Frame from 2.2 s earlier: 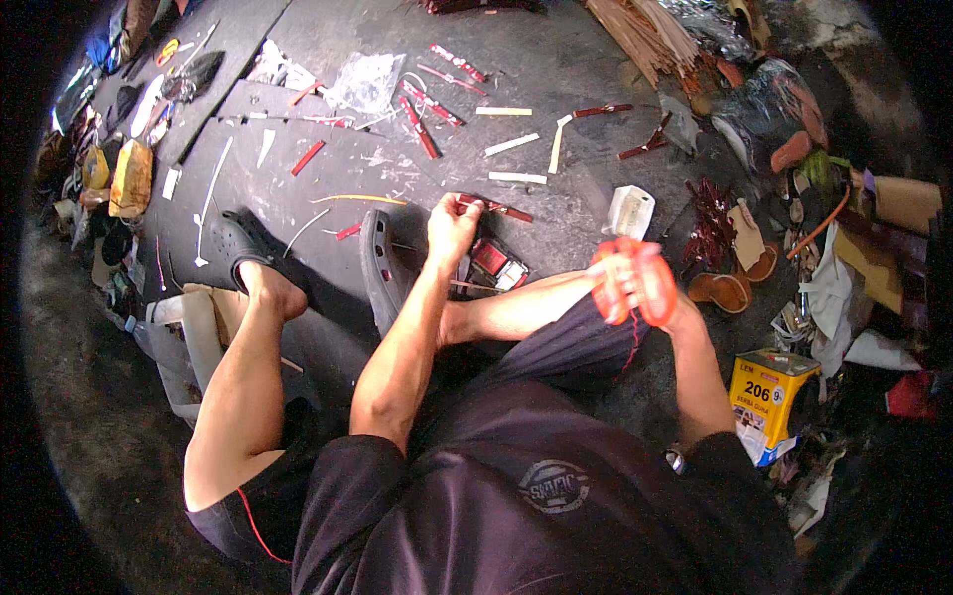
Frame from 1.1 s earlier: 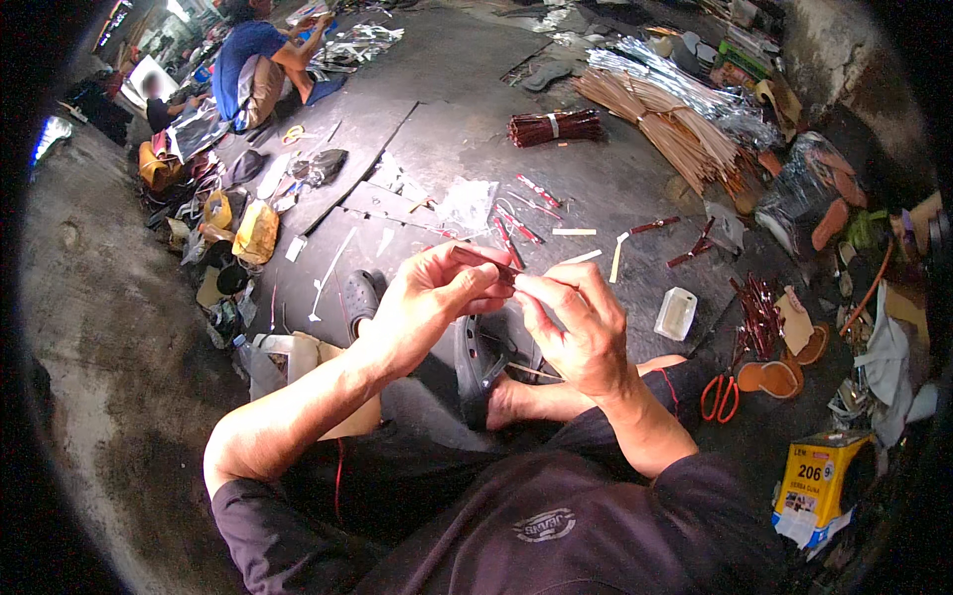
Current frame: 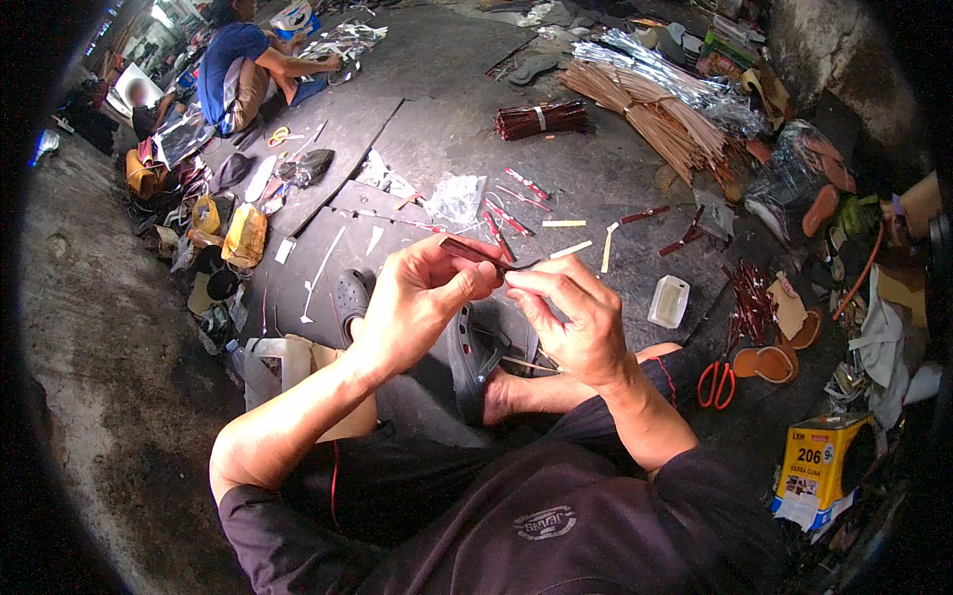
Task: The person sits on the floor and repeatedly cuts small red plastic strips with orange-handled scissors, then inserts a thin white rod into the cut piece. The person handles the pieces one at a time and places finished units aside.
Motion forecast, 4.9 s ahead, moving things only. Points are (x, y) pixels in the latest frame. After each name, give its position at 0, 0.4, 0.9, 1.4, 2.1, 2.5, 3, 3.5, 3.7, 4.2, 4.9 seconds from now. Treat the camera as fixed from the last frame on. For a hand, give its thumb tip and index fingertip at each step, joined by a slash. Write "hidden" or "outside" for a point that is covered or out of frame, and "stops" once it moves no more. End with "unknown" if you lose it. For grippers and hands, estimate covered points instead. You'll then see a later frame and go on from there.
dark red strap with metal buckle: (502, 266) (509, 271) (510, 264) (514, 267) (518, 270) (525, 278) (524, 277) (522, 265) (524, 263) (525, 261) (526, 276)
left hand: (488, 268)/(497, 255) (501, 280)/(504, 263) (492, 260)/(500, 255) (497, 261)/(505, 257) (501, 263)/(511, 254) (513, 278)/(517, 267) (515, 281)/(514, 269) (500, 258)/(515, 255) (502, 257)/(519, 253) (506, 261)/(514, 252) (515, 270)/(515, 257)
right hand: (517, 296)/(522, 279) (520, 299)/(530, 286) (526, 295)/(535, 284) (531, 293)/(537, 284) (534, 287)/(539, 274) (543, 289)/(542, 268) (533, 295)/(541, 279) (543, 298)/(554, 280) (546, 291)/(556, 278) (544, 288)/(555, 275) (535, 296)/(547, 267)

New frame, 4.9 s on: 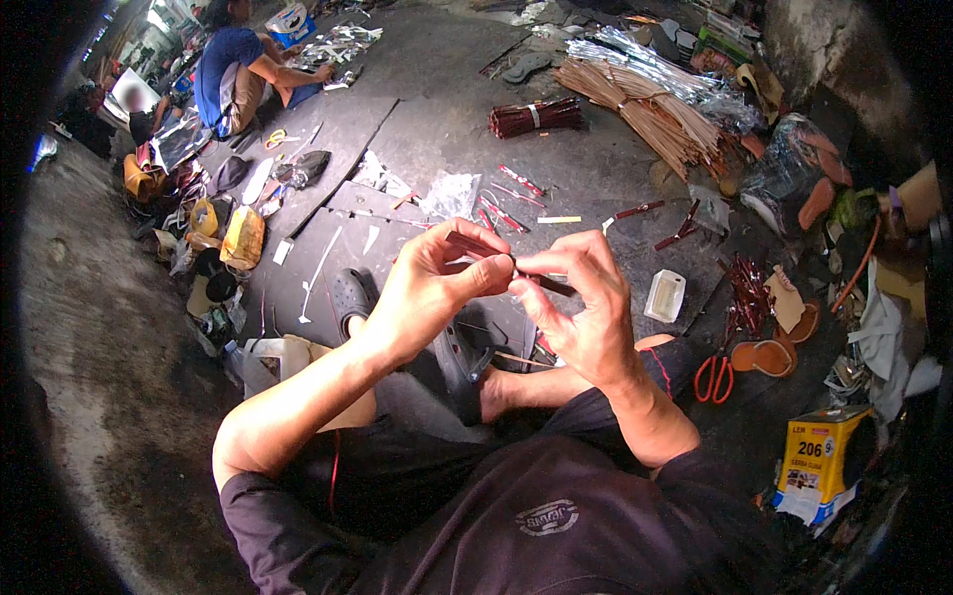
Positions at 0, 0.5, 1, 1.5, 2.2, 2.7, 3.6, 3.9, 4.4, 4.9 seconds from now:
left hand: (505, 263)/(505, 250) (481, 254)/(489, 241) (484, 246)/(502, 245) (487, 245)/(507, 246) (501, 259)/(514, 250) (502, 261)/(508, 249) (507, 287)/(507, 270) (487, 244)/(491, 234) (498, 260)/(489, 236) (492, 251)/(483, 226)
right hand: (526, 288)/(537, 259) (524, 293)/(542, 254) (534, 293)/(549, 268) (532, 299)/(544, 281) (535, 297)/(548, 280) (533, 287)/(543, 274) (525, 291)/(536, 280) (523, 279)/(544, 242) (534, 273)/(529, 265) (527, 262)/(519, 266)

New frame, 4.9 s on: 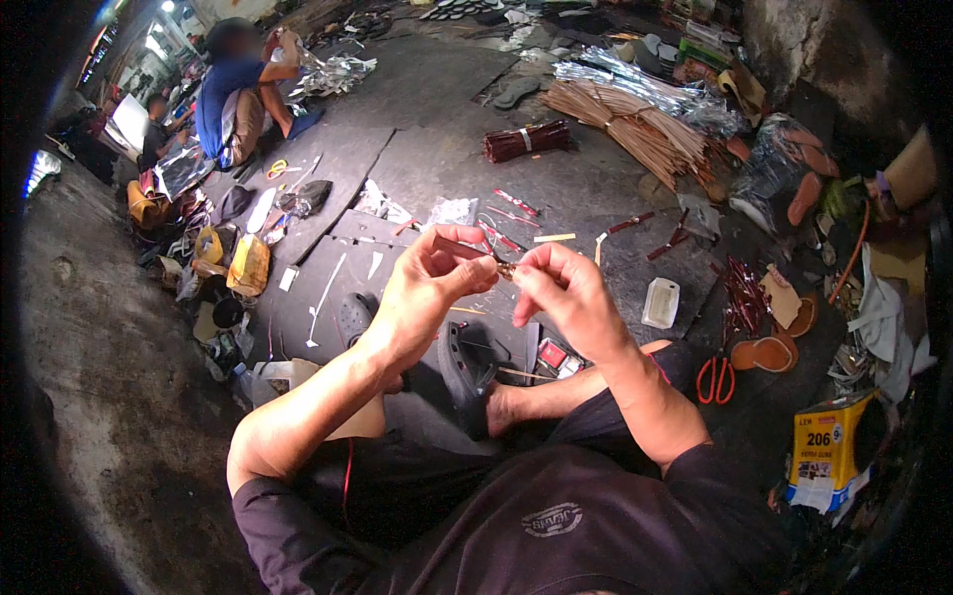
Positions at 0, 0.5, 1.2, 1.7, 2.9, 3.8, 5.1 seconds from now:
dark red strap with metal buckle: (505, 269) (508, 266) (515, 273) (517, 276) (538, 276) (518, 284) (518, 284)
left hand: (489, 264)/(481, 243) (480, 255)/(488, 252) (495, 271)/(500, 261) (503, 276)/(512, 275) (481, 260)/(493, 261) (499, 276)/(502, 265) (506, 283)/(503, 270)
right hand: (522, 272)/(516, 277) (538, 265)/(524, 273) (538, 290)/(536, 283) (537, 294)/(533, 278) (593, 272)/(579, 267) (538, 307)/(549, 277) (537, 289)/(528, 290)

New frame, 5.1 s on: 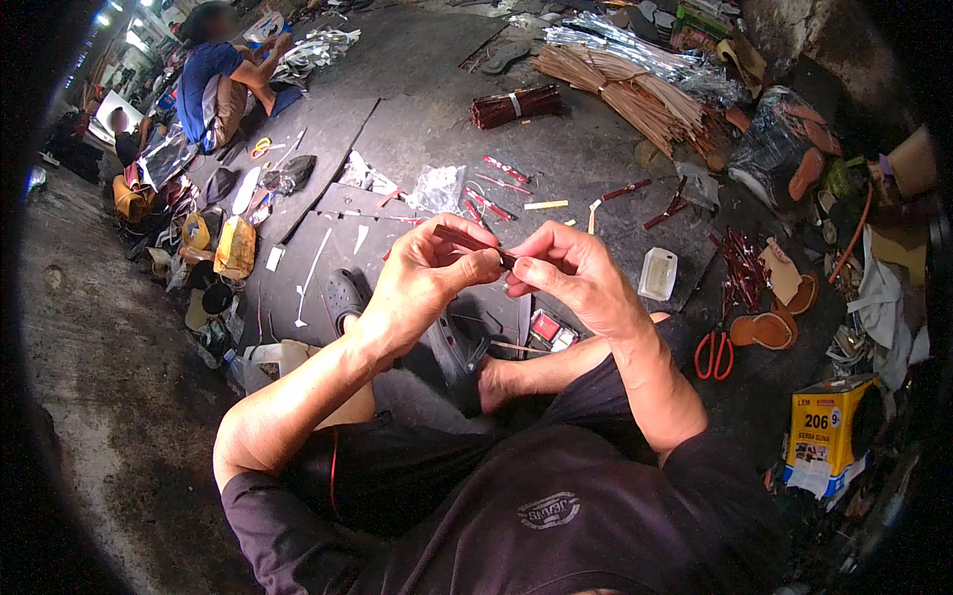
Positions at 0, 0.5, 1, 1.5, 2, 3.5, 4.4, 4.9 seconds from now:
dark red strap with metal buckle: (505, 257) (509, 255) (503, 252) (501, 250) (501, 252) (577, 269) (604, 270) (600, 273)
left hand: (491, 257)/(489, 242) (498, 260)/(493, 244) (497, 251)/(489, 239) (494, 252)/(487, 237) (495, 260)/(488, 240) (578, 266)/(581, 250) (600, 262)/(602, 248) (602, 270)/(600, 247)
right hand: (526, 263)/(516, 263) (516, 263)/(521, 258) (512, 265)/(513, 257) (511, 263)/(512, 254) (508, 264)/(514, 264) (656, 291)/(656, 281) (619, 294)/(627, 277) (642, 293)/(651, 273)

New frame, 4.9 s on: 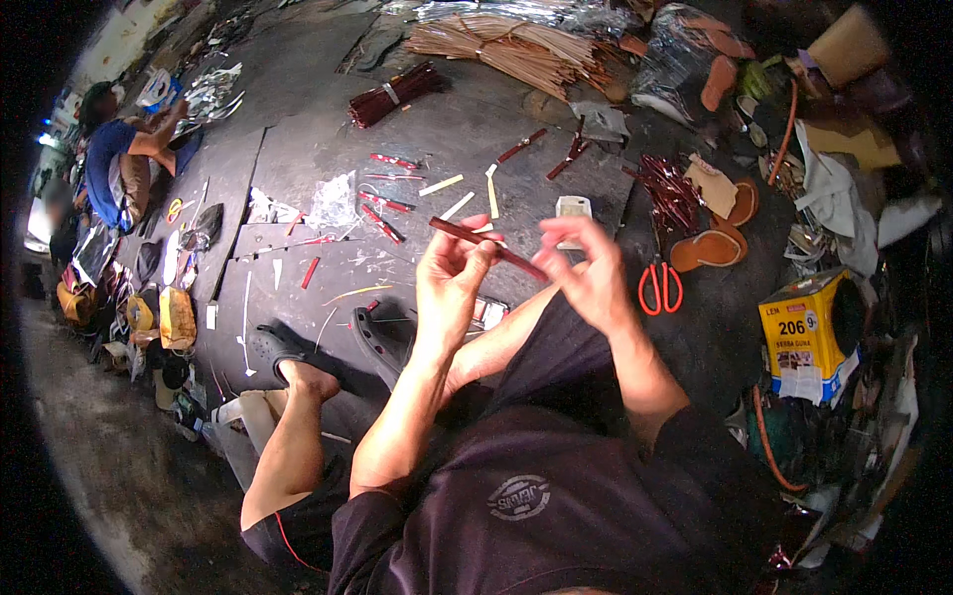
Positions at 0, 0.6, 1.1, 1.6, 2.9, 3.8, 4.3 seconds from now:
dark red strap with metal buckle: (490, 245) (481, 248) (484, 259) (483, 256) (474, 226) (345, 264) (371, 267)
left hand: (489, 242)/(484, 218) (473, 244)/(474, 227) (457, 236)/(474, 240) (451, 231)/(473, 231) (448, 223)/(447, 204) (322, 255)/(346, 250) (376, 289)/(373, 251)
right hand: (542, 253)/(549, 229) (561, 255)/(578, 224) (558, 247)/(576, 220) (555, 245)/(577, 240) (521, 232)/(506, 197) (403, 253)/(396, 209) (383, 269)/(359, 237)

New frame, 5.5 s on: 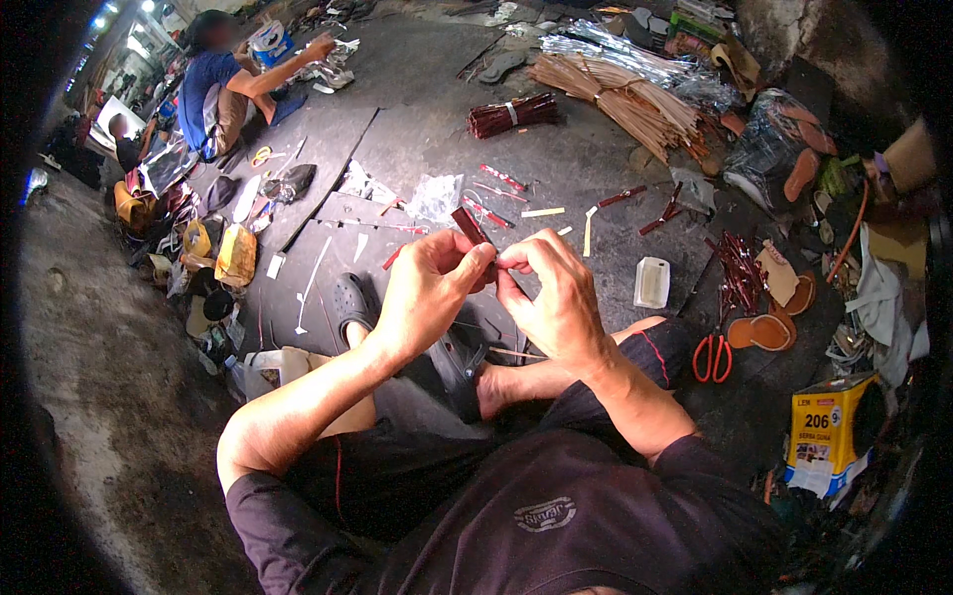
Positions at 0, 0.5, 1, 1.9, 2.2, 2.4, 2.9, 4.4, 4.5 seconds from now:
dark red strap with metal buckle: (491, 256) (500, 256) (501, 251) (506, 248) (510, 265) (512, 272) (526, 292) (497, 261) (497, 261)
left hand: (487, 249)/(484, 262) (491, 243)/(496, 260) (490, 235)/(500, 243) (475, 240)/(493, 222) (465, 234)/(464, 203) (500, 280)/(502, 262) (508, 294)/(521, 289) (495, 264)/(486, 260) (494, 264)/(485, 260)
right hand: (509, 275)/(513, 260) (510, 275)/(522, 263) (516, 262)/(523, 256) (533, 281)/(544, 259) (547, 273)/(548, 267) (555, 263)/(553, 265) (552, 266)/(546, 255) (498, 299)/(507, 282) (496, 301)/(507, 284)

